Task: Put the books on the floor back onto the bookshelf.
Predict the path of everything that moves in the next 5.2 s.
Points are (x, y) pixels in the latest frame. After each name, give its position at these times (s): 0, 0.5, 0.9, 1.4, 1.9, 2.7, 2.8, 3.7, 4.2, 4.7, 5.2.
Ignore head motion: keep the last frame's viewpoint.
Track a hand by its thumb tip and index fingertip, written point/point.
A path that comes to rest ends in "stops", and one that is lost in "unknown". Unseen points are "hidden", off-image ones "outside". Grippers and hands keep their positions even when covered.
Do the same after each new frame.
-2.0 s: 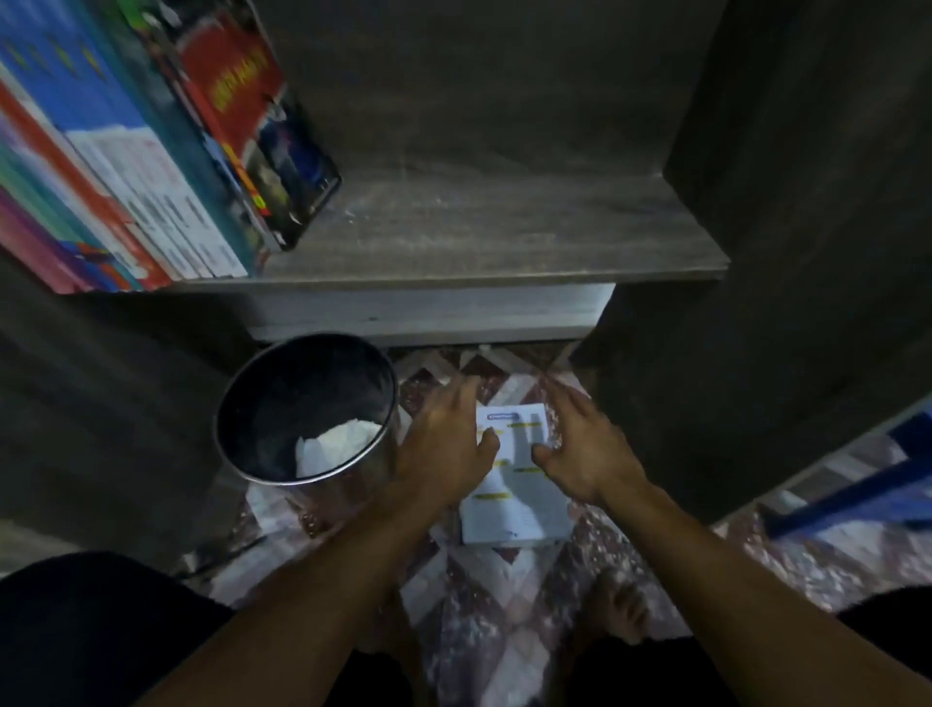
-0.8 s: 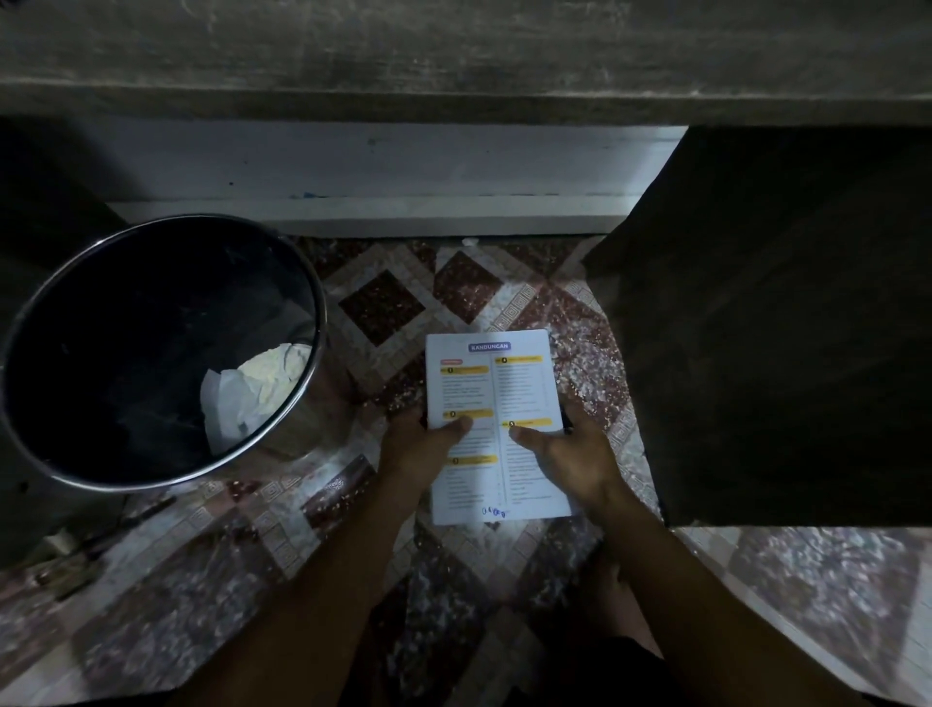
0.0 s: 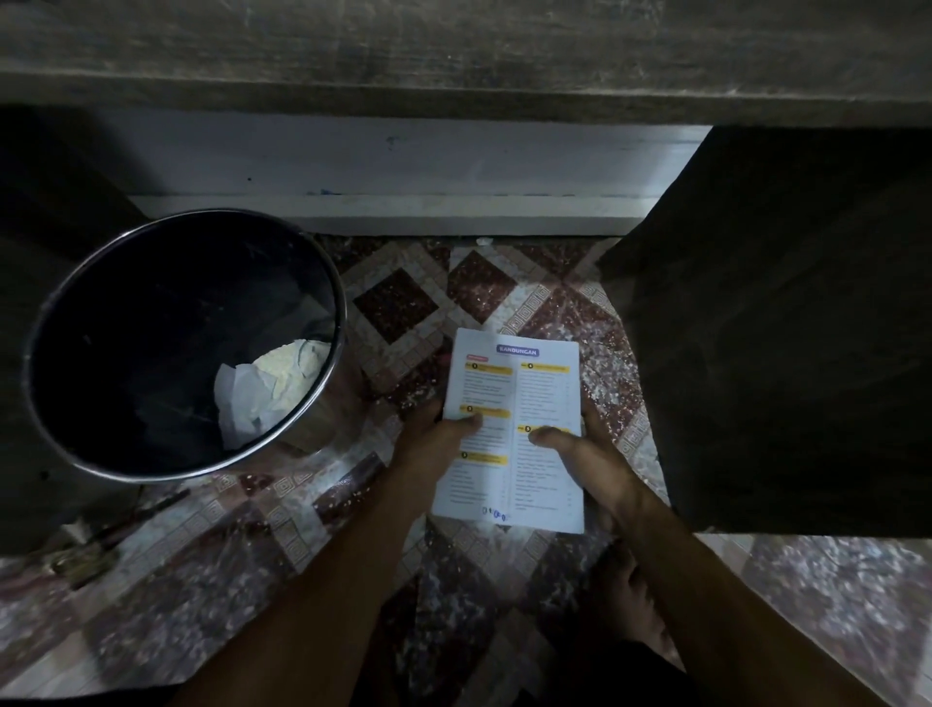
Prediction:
white coverless book with yellow headings: (513, 430) (541, 420) (597, 472) hidden hidden hidden hidden hidden hidden hidden hidden
left hand: (486, 420)/(487, 406) (503, 413)/(509, 388) (522, 422)/(526, 369) unknown
right hand: (531, 440)/(543, 401) (558, 412)/(567, 372) (604, 403)/(597, 336) unknown

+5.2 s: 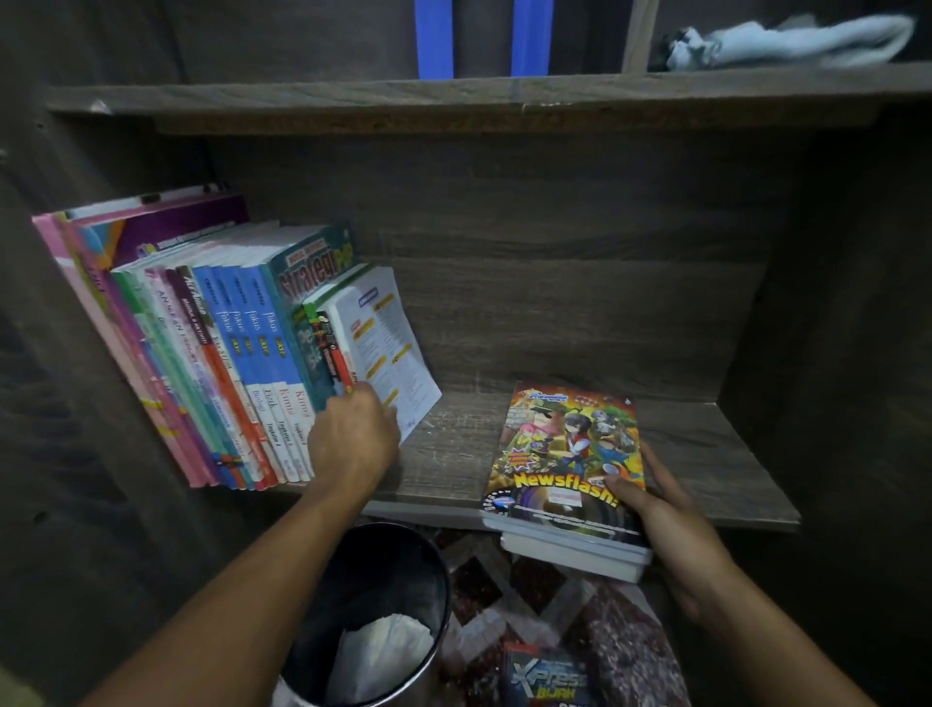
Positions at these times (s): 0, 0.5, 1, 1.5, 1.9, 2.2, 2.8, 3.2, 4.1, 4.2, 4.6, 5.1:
colourful Newsflash comic book: (568, 462) (567, 462) (552, 449) (452, 334) (405, 343) (400, 353) (389, 354) (396, 348) (395, 355) stops
blue Bahasa Melayu book: hidden hidden (589, 533) (566, 475) (565, 471) (564, 471) (566, 472) (565, 470) (568, 468) (567, 467) (566, 466) (455, 352)
purple and green Terima Kasih Luka novel: hidden hidden hidden hidden hidden hidden hidden hidden (569, 559) (566, 556) (565, 557) (575, 486)
left hand: (391, 397)/(369, 404) (544, 469)/(521, 483) (515, 445)/(518, 434) (419, 393)/(414, 368) (407, 407)/(409, 397) (427, 423)/(404, 422) (397, 429)/(386, 432) (399, 420)/(390, 432) (544, 468)/(527, 472) (535, 465)/(528, 471) (525, 464)/(532, 463) (460, 391)/(455, 353)
right hand: (604, 473)/(631, 434) (620, 473)/(628, 441) (622, 484)/(624, 450) (620, 483)/(624, 443) (615, 490)/(621, 446) (616, 492)/(621, 445) (614, 495)/(619, 448) (609, 495)/(618, 447) (613, 475)/(630, 442) (623, 466)/(628, 442) (628, 478)/(623, 444) (618, 502)/(600, 463)

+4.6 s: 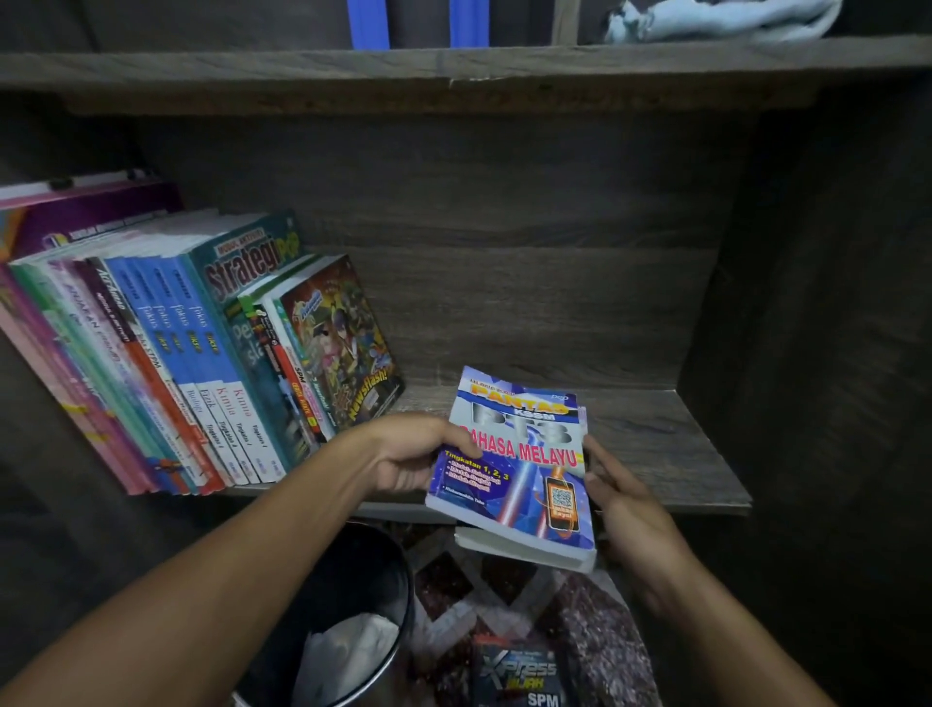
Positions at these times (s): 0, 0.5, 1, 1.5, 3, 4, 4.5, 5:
blue Bahasa Melayu book: (517, 459) (404, 345) (368, 347) (344, 360) (344, 348) stops
purple and green Terima Kasih Luka novel: (521, 551) (531, 479) (526, 477) (526, 479) (528, 476) (517, 443) (427, 377) (359, 362)
left hand: (479, 458)/(486, 457) (410, 386)/(406, 346) (374, 398)/(363, 389) (390, 461)/(336, 429) (502, 471)/(464, 505) (490, 412)/(490, 411) (436, 359)/(399, 343) (375, 366)/(330, 362)
right hand: (583, 469)/(580, 435) (573, 494)/(557, 455) (573, 489)/(557, 451) (571, 489)/(557, 451) (568, 499)/(573, 446) (570, 473)/(555, 417) (413, 468)/(460, 386) (372, 458)/(394, 378)

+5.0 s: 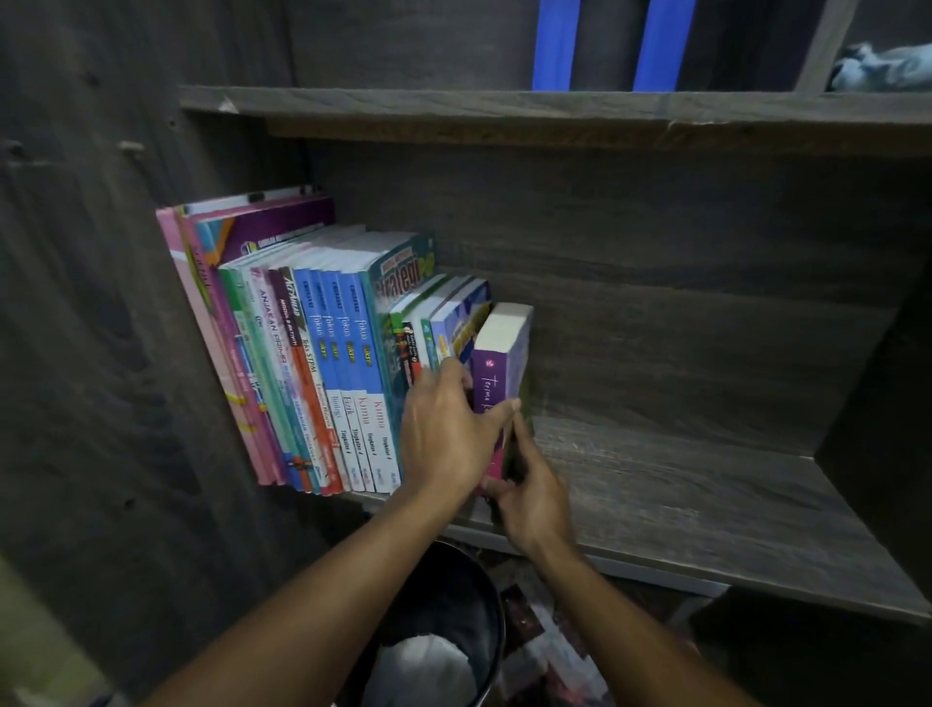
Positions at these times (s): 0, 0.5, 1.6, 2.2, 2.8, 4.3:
red and black Cerita Hantu book: (412, 354) (412, 354) (412, 354) (419, 374) (424, 391) (466, 380)
left hand: (513, 395)/(470, 386) (459, 396)/(446, 389) (468, 448)/(449, 387) (426, 385)/(406, 298) (411, 352)/(413, 323) (467, 406)/(449, 400)
right hand: (485, 485)/(514, 406) (491, 458)/(511, 390) (464, 462)/(487, 399) (423, 333)/(411, 298) (469, 350)/(463, 295) (505, 368)/(505, 305)

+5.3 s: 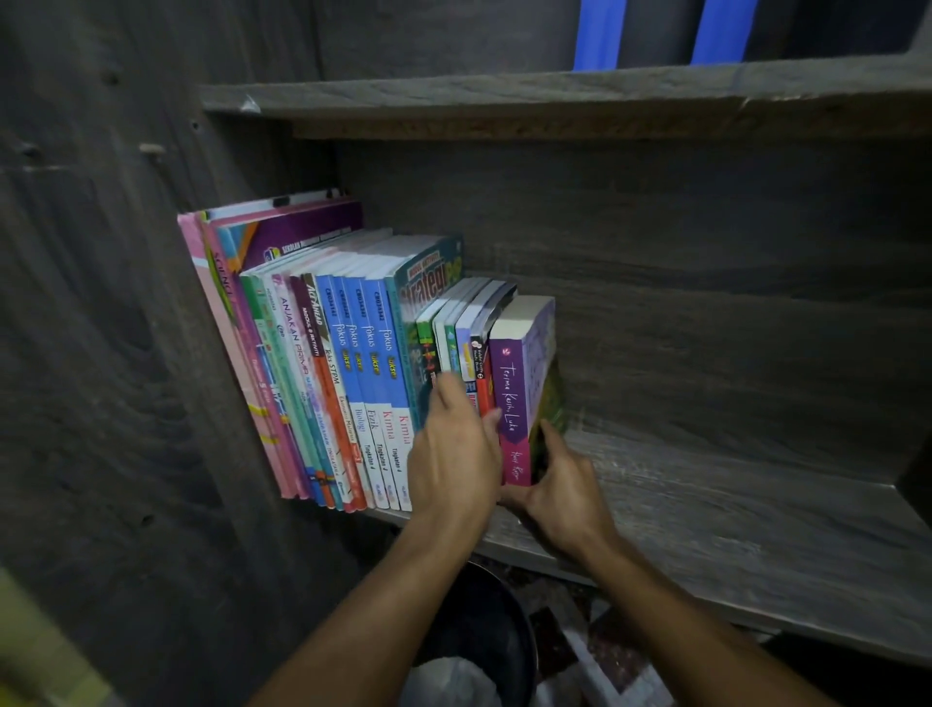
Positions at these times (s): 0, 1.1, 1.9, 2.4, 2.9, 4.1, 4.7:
purple and green Terima Kasih Luka novel: (521, 394) (515, 395) (516, 402) (539, 386) stops
left hand: (497, 401)/(464, 387) (470, 396)/(476, 394) (485, 441)/(481, 413) (561, 614)/(557, 527) outside outside outside
right hand: (484, 496)/(520, 425) (521, 440)/(523, 404) (525, 451)/(528, 380) (615, 640)/(622, 507) outside outside outside

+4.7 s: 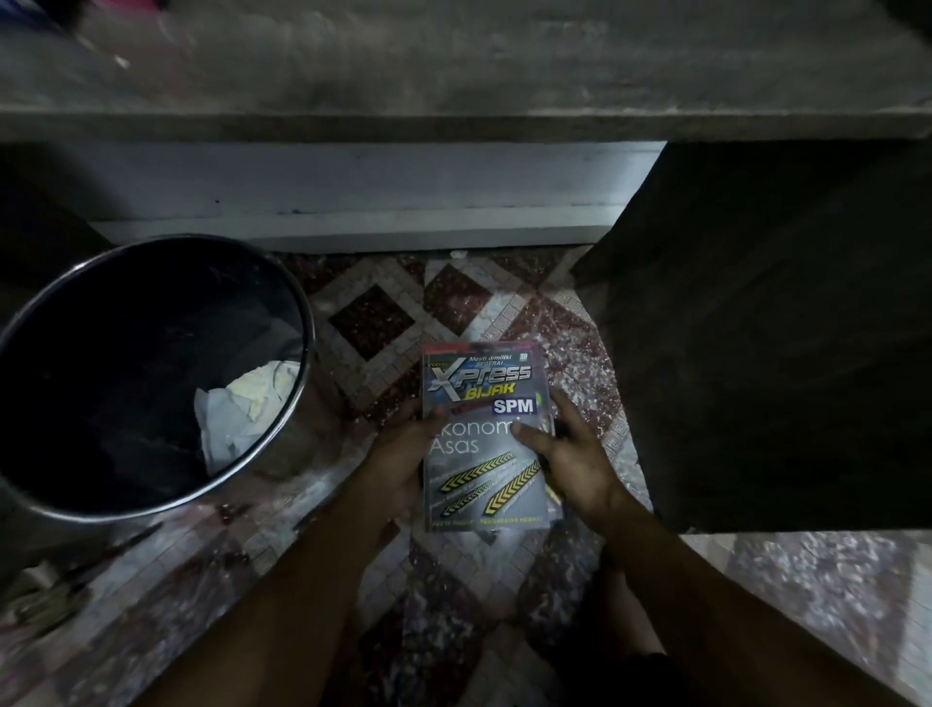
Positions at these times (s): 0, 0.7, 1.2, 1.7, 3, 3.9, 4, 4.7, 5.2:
dark comic book with pink-red top: (481, 347) (395, 150) hidden hidden hidden hidden hidden hidden hidden
left hand: (448, 410)/(455, 405) (361, 400)/(390, 363) unknown
right hand: (512, 436)/(518, 395) (555, 406)/(562, 285) unknown

